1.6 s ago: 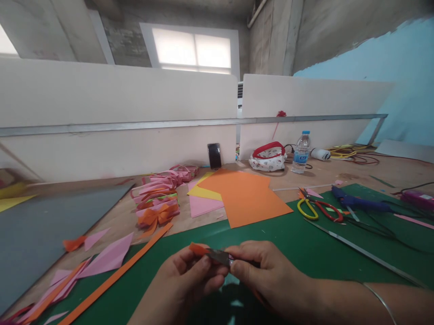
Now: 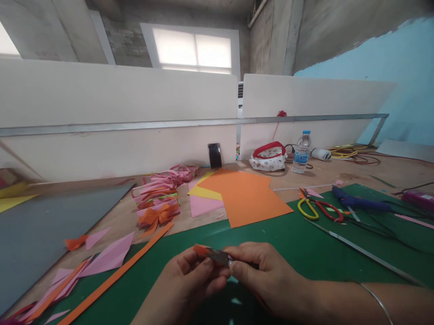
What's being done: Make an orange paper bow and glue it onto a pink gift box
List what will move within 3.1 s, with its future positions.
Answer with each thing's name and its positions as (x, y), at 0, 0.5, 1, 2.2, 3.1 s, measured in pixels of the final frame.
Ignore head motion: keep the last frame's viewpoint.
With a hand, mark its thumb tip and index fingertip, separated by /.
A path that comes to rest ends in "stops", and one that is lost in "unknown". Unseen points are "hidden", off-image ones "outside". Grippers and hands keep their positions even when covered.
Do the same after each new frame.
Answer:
orange paper strip: (203, 252) (203, 251) (202, 251) (229, 272) (195, 238)
small thread snips: (226, 259) (225, 258) (226, 259) (256, 213) (243, 253)
left hand: (225, 258)/(222, 256) (227, 259)/(223, 255) (223, 259)/(221, 255) (217, 253)/(215, 250) (177, 231)/(178, 226)
right hand: (225, 266)/(217, 281) (226, 267)/(219, 284) (226, 267)/(219, 281) (239, 231)/(237, 227) (237, 277)/(241, 279)

